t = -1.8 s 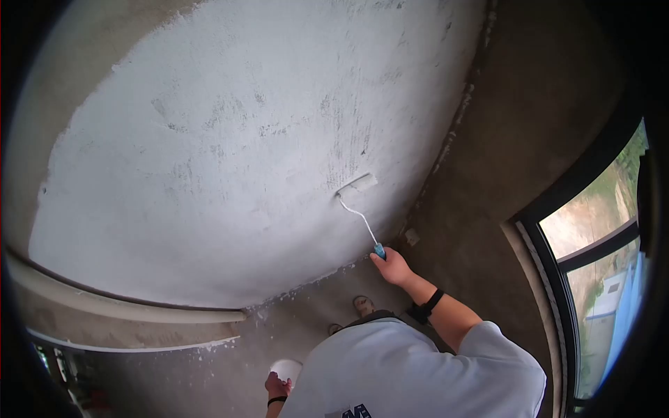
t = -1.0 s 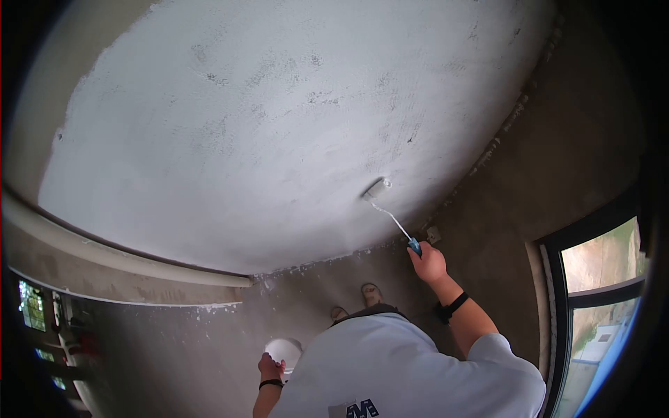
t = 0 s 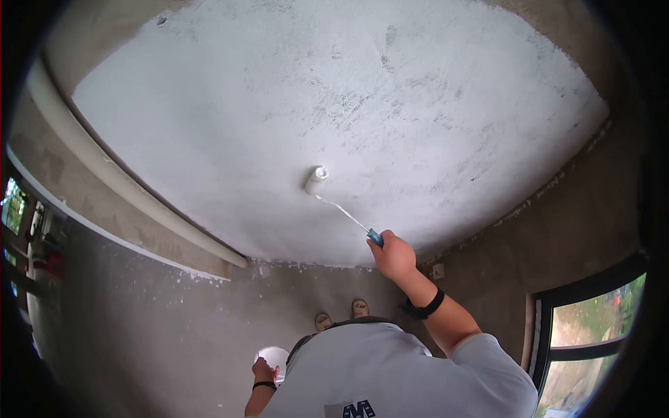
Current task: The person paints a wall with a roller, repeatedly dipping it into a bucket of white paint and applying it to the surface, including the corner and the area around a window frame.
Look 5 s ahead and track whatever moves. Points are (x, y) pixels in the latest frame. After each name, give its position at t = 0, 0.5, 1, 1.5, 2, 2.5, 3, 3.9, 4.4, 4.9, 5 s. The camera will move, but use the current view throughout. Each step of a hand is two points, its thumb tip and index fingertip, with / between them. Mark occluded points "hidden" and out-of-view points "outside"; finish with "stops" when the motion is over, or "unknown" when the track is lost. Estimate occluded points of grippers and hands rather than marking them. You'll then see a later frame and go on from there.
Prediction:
paint roller with blue handle: (337, 206) (398, 219) (412, 212) (353, 189) (311, 178) (405, 211) (435, 224) (393, 218) (433, 225) (373, 217) (369, 218)
small white paint bucket: (273, 363) (272, 350) (275, 338) (274, 359) (269, 359) (270, 346) (273, 337) (278, 320) (282, 309) (272, 326) (270, 329)
left hand: (265, 357)/(266, 357) (273, 350)/(268, 343) (273, 339)/(268, 334) (278, 362)/(262, 356) (276, 364)/(261, 359) (271, 334)/(267, 329) (289, 291)/(287, 295) (272, 315)/(264, 310) (280, 322)/(273, 315) (267, 316)/(265, 321) (266, 316)/(265, 320)
right hand: (371, 241)/(385, 246) (419, 260)/(427, 264) (435, 257)/(439, 259) (384, 242)/(387, 245) (348, 237)/(350, 245) (428, 263)/(431, 273) (451, 269)/(451, 274) (420, 261)/(420, 262) (451, 269)/(450, 272) (403, 258)/(404, 257) (399, 257)/(400, 255)

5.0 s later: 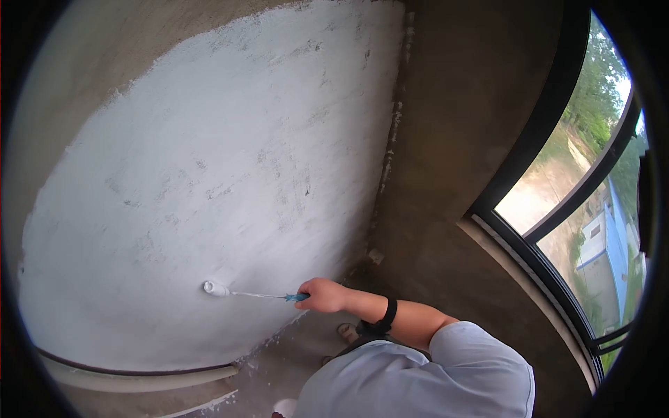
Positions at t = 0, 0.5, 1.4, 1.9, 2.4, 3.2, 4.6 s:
paint roller with blue handle: (251, 295) (292, 267) (257, 282) (279, 274) (298, 290) (317, 309) (333, 227)
small white paint bucket: (286, 409) (286, 405) (271, 374) (274, 362) (276, 360) (290, 349) (306, 304)
left hand: (274, 402)/(277, 404) (275, 391)/(278, 389) (257, 373)/(262, 371) (253, 361)/(260, 361) (257, 360)/(263, 362) (277, 346)/(279, 352) (294, 299)/(293, 304)
right hand: (299, 305)/(303, 300) (340, 285)/(343, 281) (310, 294)/(317, 294) (326, 292)/(332, 295) (344, 305)/(349, 309) (356, 329)/(365, 325) (362, 265)/(358, 271)

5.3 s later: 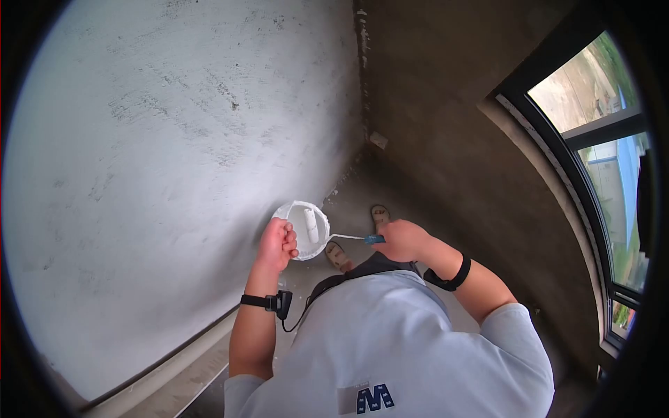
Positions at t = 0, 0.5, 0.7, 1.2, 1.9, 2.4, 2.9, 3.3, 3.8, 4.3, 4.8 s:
paint roller with blue handle: (332, 235) (348, 234) (351, 238) (347, 232) (367, 235) (376, 242) (368, 248) (359, 251) (355, 252) (353, 242) (343, 241)
small white paint bucket: (301, 230) (320, 228) (324, 227) (323, 226) (342, 224) (360, 231) (339, 238) (333, 239) (325, 241) (314, 240) (305, 239)
left hand: (285, 221)/(287, 230) (308, 220)/(306, 227) (312, 220)/(309, 228) (316, 219)/(313, 226) (331, 213)/(330, 218) (344, 213)/(342, 219) (329, 209)/(329, 219) unknown
right hand: (377, 247)/(385, 241) (371, 245)/(370, 243) (371, 247)/(370, 246) (373, 247)/(373, 246) (392, 251)/(395, 253) (411, 264)/(415, 266) (405, 270)/(413, 270) (399, 276)/(408, 274) (399, 281)/(405, 278) (403, 272)/(408, 266) (397, 269)/(403, 263)

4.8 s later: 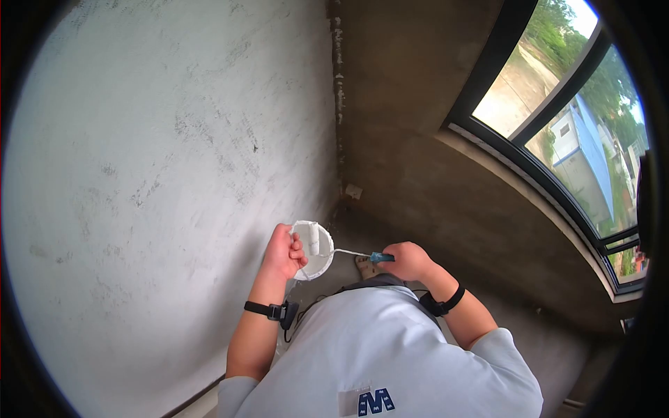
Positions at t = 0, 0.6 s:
paint roller with blue handle: (337, 250) (340, 214)
right hand: (383, 266)/(387, 261) (387, 240)/(388, 239)

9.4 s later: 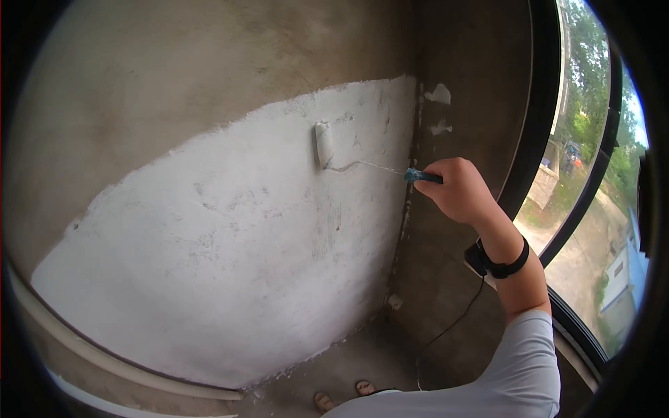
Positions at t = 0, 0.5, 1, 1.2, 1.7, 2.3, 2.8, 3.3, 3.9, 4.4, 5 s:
paint roller with blue handle: hidden hidden hidden (383, 224) (309, 360) (301, 376) (322, 371) (324, 362) (341, 363) (364, 342) (378, 312)
small white paint bucket: hidden hidden hidden (273, 408) (269, 393) (281, 377) (307, 364) (309, 358) (328, 355) (350, 335) (347, 314)

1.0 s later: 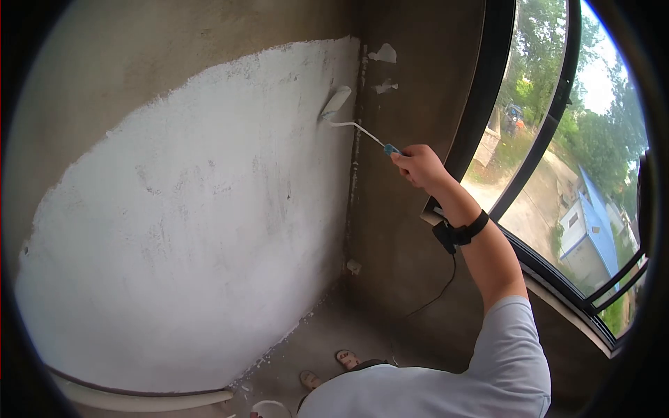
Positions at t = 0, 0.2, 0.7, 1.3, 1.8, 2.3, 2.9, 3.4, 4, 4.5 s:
paint roller with blue handle: hidden (337, 185) (288, 342) (285, 361) (304, 351) (303, 341) (321, 339) (339, 312) (345, 278) (337, 289)
small white paint bucket: hidden (268, 402) (259, 387) (265, 367) (287, 347) (287, 341) (305, 333) (322, 307) (314, 286) (311, 283)

